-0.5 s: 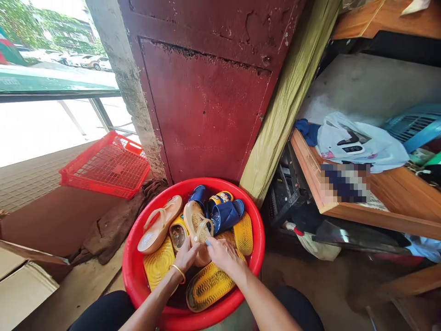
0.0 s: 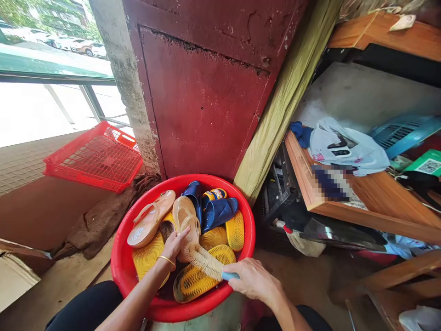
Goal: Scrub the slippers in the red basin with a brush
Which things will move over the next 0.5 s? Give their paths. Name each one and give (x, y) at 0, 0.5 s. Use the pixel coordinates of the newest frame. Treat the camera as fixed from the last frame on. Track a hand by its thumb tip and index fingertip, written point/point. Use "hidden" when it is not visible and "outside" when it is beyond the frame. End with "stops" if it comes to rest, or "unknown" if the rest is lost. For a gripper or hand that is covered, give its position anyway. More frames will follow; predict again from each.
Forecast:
scrub brush with blue handle: (210, 265) (222, 246)
right hand: (232, 282)/(225, 282) (240, 265)/(234, 262)

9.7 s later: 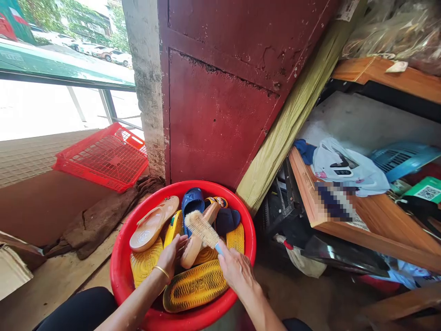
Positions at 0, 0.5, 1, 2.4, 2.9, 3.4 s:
scrub brush with blue handle: (205, 232) (212, 227) (218, 227) (202, 239) (204, 238) (216, 221)
beige flip-flop with brown tread: (199, 236) (200, 237) (200, 232) (183, 247) (188, 238) (193, 228)
left hand: (180, 234)/(188, 237) (185, 229)/(192, 234) (191, 233)/(194, 238) (180, 247)/(177, 245) unknown
right hand: (223, 258)/(219, 243) (227, 254)/(225, 238) (230, 253)/(227, 238) (215, 262)/(213, 251) (217, 262)/(215, 249) (227, 248)/(226, 233)

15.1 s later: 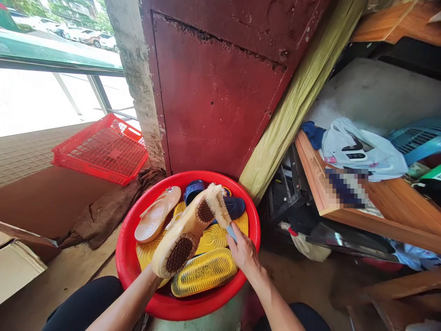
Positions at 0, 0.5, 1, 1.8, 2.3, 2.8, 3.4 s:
scrub brush with blue handle: (221, 211) (230, 205) (228, 206) (230, 206) (227, 210) (220, 212) (227, 212)
beige flip-flop with brown tread: hidden (195, 224) (203, 226) (200, 217) (122, 195) (157, 206) (164, 216)
right hand: (231, 238)/(230, 223) (235, 235)/(235, 220) (239, 233)/(238, 219) (242, 232)/(241, 219) (240, 236)/(239, 224) (236, 239)/(234, 226) (244, 240)/(242, 229)

